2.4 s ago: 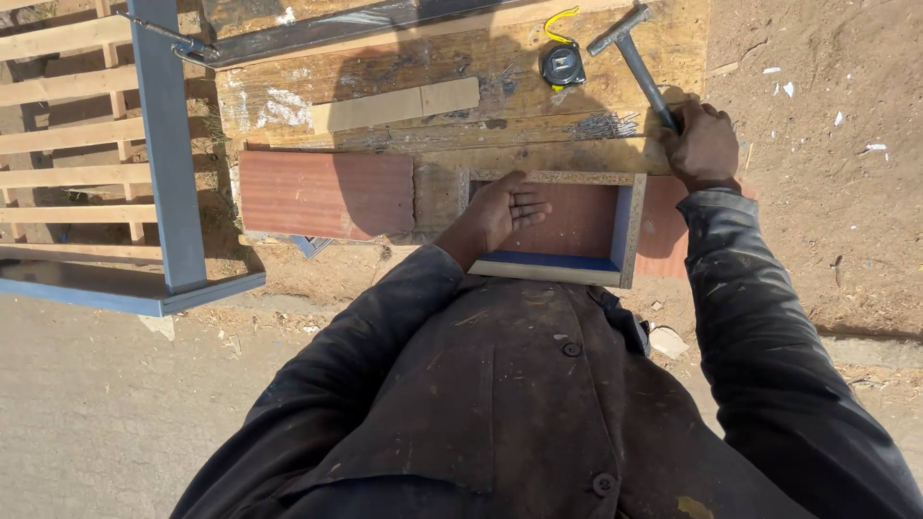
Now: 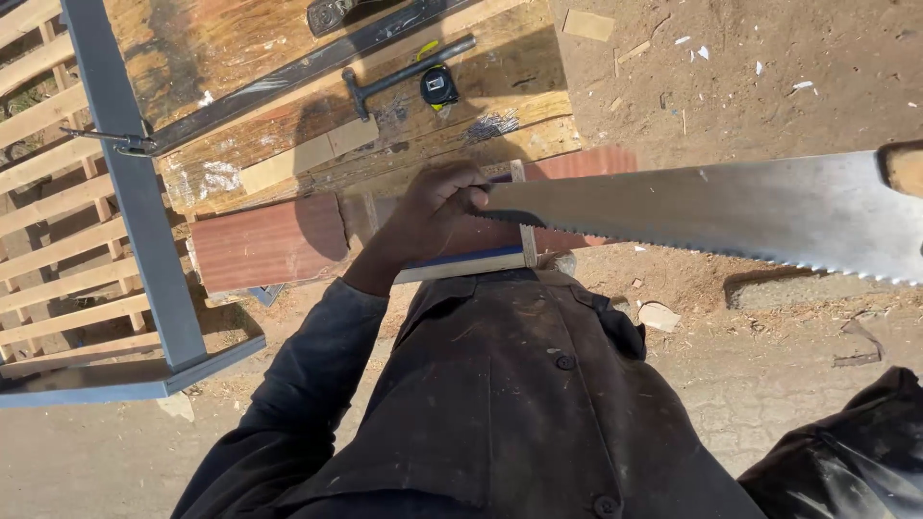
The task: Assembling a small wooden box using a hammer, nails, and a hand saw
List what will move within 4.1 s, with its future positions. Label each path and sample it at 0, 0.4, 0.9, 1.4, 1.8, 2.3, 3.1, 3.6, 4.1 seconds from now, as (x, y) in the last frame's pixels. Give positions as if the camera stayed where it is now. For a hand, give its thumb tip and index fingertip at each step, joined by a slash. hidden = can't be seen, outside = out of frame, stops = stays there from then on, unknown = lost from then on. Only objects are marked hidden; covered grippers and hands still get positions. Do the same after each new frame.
hand saw with wooden handle: hidden hidden hidden (882, 324) (772, 192) (702, 124) (632, 166) (637, 116) (616, 56)
small wooden box: (459, 228) (471, 229) (493, 203) (516, 145) (516, 149) (516, 145) (515, 152) (523, 142) (517, 149)
left hand: (475, 178)/(489, 197) (549, 204)/(550, 171) (527, 159)/(531, 131) (543, 95)/(558, 52) (549, 98)/(556, 55) (546, 96)/(539, 69) (539, 100)/(524, 76) (551, 90)/(526, 71) (536, 100)/(527, 67)

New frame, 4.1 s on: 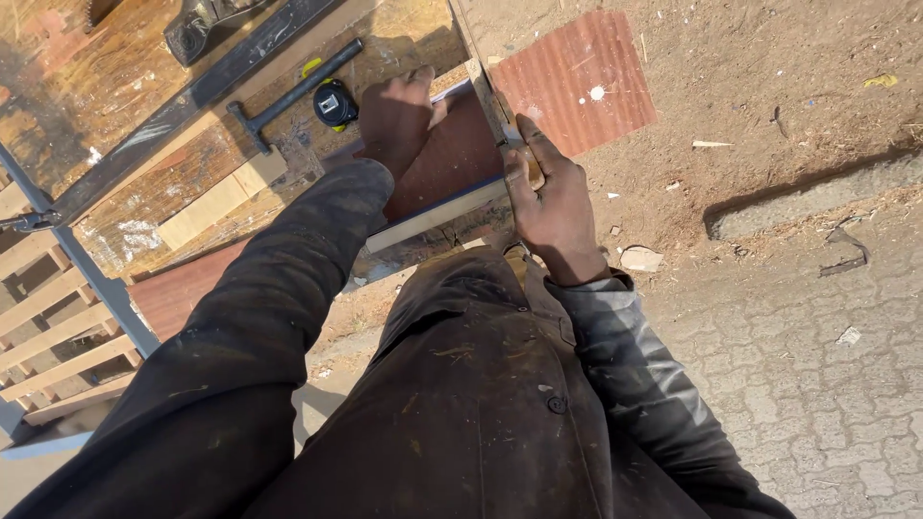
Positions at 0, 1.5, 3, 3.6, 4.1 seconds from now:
hand saw with wooden handle: (487, 94) (498, 98) (508, 98) (514, 90) (532, 145)
left hand: (445, 105)/(428, 68) (454, 107)/(431, 76) (448, 101)/(416, 65) stops
right hand: (511, 155)/(519, 115) (527, 101)/(530, 103) (526, 155)/(534, 119) (531, 153)/(534, 115) (546, 223)/(543, 238)

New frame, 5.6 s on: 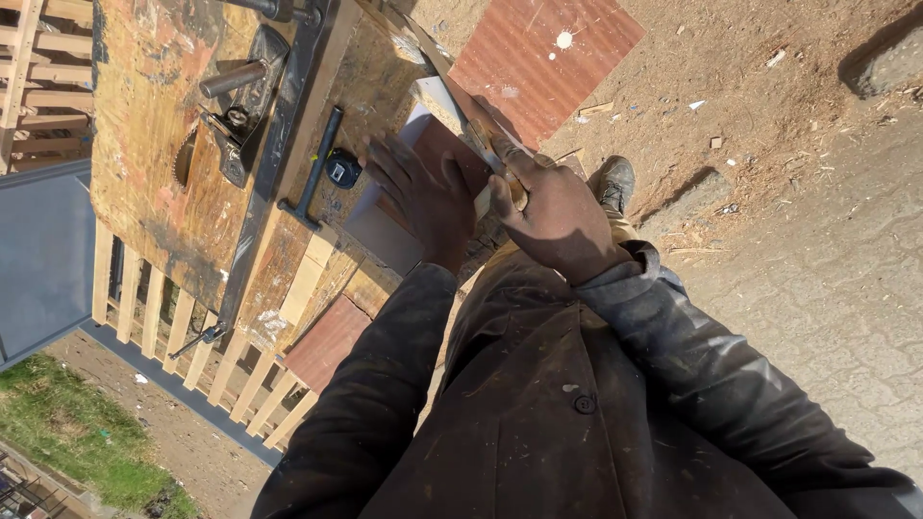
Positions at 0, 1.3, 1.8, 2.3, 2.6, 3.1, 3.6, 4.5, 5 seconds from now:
hand saw with wooden handle: (469, 112) (472, 103) (537, 172) (577, 213) (487, 124) (536, 170) (582, 218) (491, 128) (535, 169)
small wooden box: (418, 176) (429, 173) (428, 166) (435, 166) (426, 165) (426, 161) stops
left hand: (450, 149)/(386, 131) (445, 168)/(390, 133) (440, 167)/(383, 133) (435, 164)/(379, 135) stops
right hand: (491, 186)/(495, 150) (515, 167)/(504, 140) (604, 272)/(586, 228) (659, 341)/(649, 274) (534, 195)/(521, 179) (603, 254)/(592, 206) (665, 341)/(656, 276) (541, 210)/(527, 180) (588, 267)/(579, 214)

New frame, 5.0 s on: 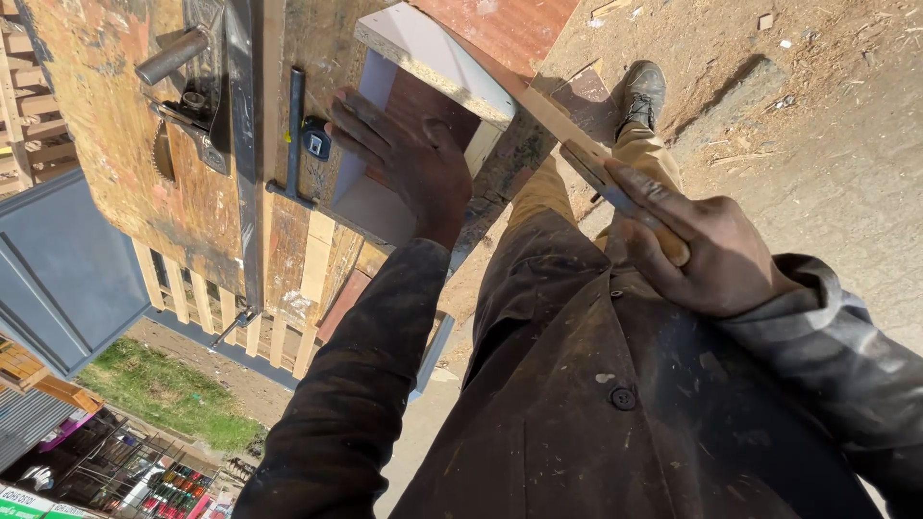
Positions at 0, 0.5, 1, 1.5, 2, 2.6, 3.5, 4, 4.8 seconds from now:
hand saw with wooden handle: (548, 115) (463, 69) (468, 57) (471, 57) (470, 58) (557, 137) (554, 116) (614, 177) (538, 107)
small wooden box: (415, 123) (419, 149) (424, 144) (424, 144) (435, 142) (406, 146) (401, 134) (410, 133) (411, 130)
left hand: (422, 126)/(345, 98) (348, 74)/(298, 29) outside outside outside (456, 102)/(405, 76) (462, 101)/(465, 100) (461, 110)/(456, 100) (453, 99)/(448, 102)
right hand: (629, 232)/(611, 167) (542, 172)/(542, 152) (522, 161)/(513, 100) (522, 178)/(509, 95) (534, 166)/(531, 112) (644, 299)/(622, 228) (627, 215)/(605, 159) (721, 297)/(705, 222) (642, 186)/(620, 140)

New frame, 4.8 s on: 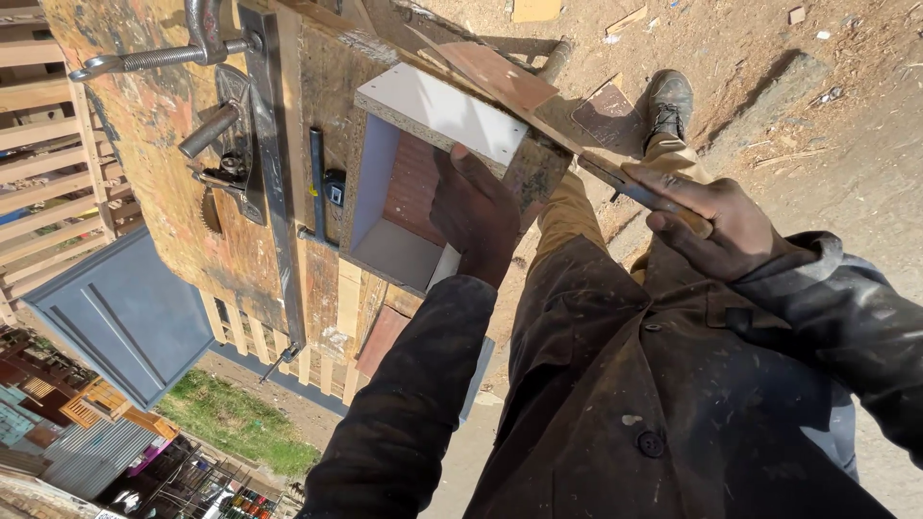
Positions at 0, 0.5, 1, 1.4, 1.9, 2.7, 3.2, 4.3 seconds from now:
hand saw with wooden handle: (555, 137) (646, 76) (650, 84) (510, 187) (339, 344) (325, 279) stops
small wooden box: (425, 180) (424, 183) (421, 199) (400, 290) stops
thin panel with red-brown face and tan back: (382, 340) (382, 340) (382, 340) (382, 340) (432, 412) (407, 342) (231, 488) (342, 214)
left hand: (458, 153)/(457, 153) (466, 153)/(463, 154) (480, 123)/(476, 127) (467, 305)/(440, 288) (407, 406)/(403, 404) (378, 416)/(374, 415) outside (273, 381)/(229, 372)
right hand: (660, 218)/(634, 173) (755, 153)/(733, 103) (772, 253)/(738, 145) (631, 337)/(615, 242) (348, 430)/(348, 386) (305, 301)/(289, 287) (259, 363)/(277, 339) (390, 200)/(375, 146)

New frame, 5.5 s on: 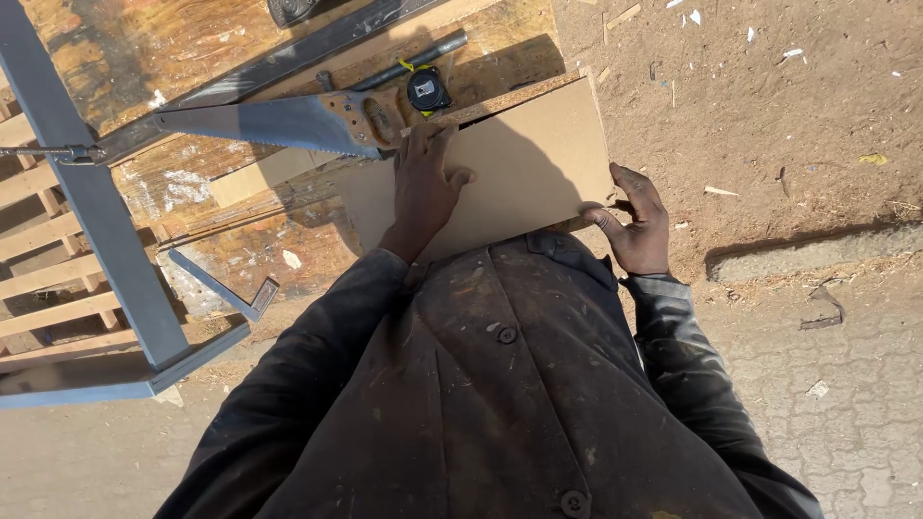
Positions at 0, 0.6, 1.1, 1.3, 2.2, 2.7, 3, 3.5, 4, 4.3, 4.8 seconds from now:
metal hammer: (392, 74) (392, 74) (392, 74) (392, 74) (392, 74) (392, 74) (392, 74) (392, 74) (360, 91) (348, 83) (514, 20)
hand saw with wooden handle: (296, 124) (296, 124) (296, 124) (296, 124) (296, 124) (296, 124) (296, 124) (296, 124) (258, 111) (283, 100) (275, 113)
small wooden box: (505, 107) (505, 107) hidden hidden (556, 151) (430, 140) (375, 154) (375, 154) hidden hidden hidden
thin panel with red-brown face and tan back: (483, 173) (478, 166) (479, 162) (480, 160) (437, 188) (418, 211) (426, 221) (405, 220) (418, 217) stops
left hand: (478, 172)/(454, 128) (480, 155)/(466, 113) (504, 144)/(486, 103) (543, 141)/(524, 85) (511, 179)/(479, 129) (480, 198)/(460, 145) (481, 205)/(462, 152) (445, 190)/(433, 146) (304, 143)/(317, 135) (349, 136)/(361, 120) (361, 118)/(361, 124)
right hand: (584, 210)/(615, 164) (582, 203)/(617, 162) (590, 195)/(623, 156) (590, 195)/(619, 155) (551, 233)/(558, 204) (524, 255)/(537, 224) (518, 261)/(533, 232) (410, 95)/(413, 91) (391, 86)/(393, 65) (379, 76)/(394, 61) (528, 102)/(547, 118)

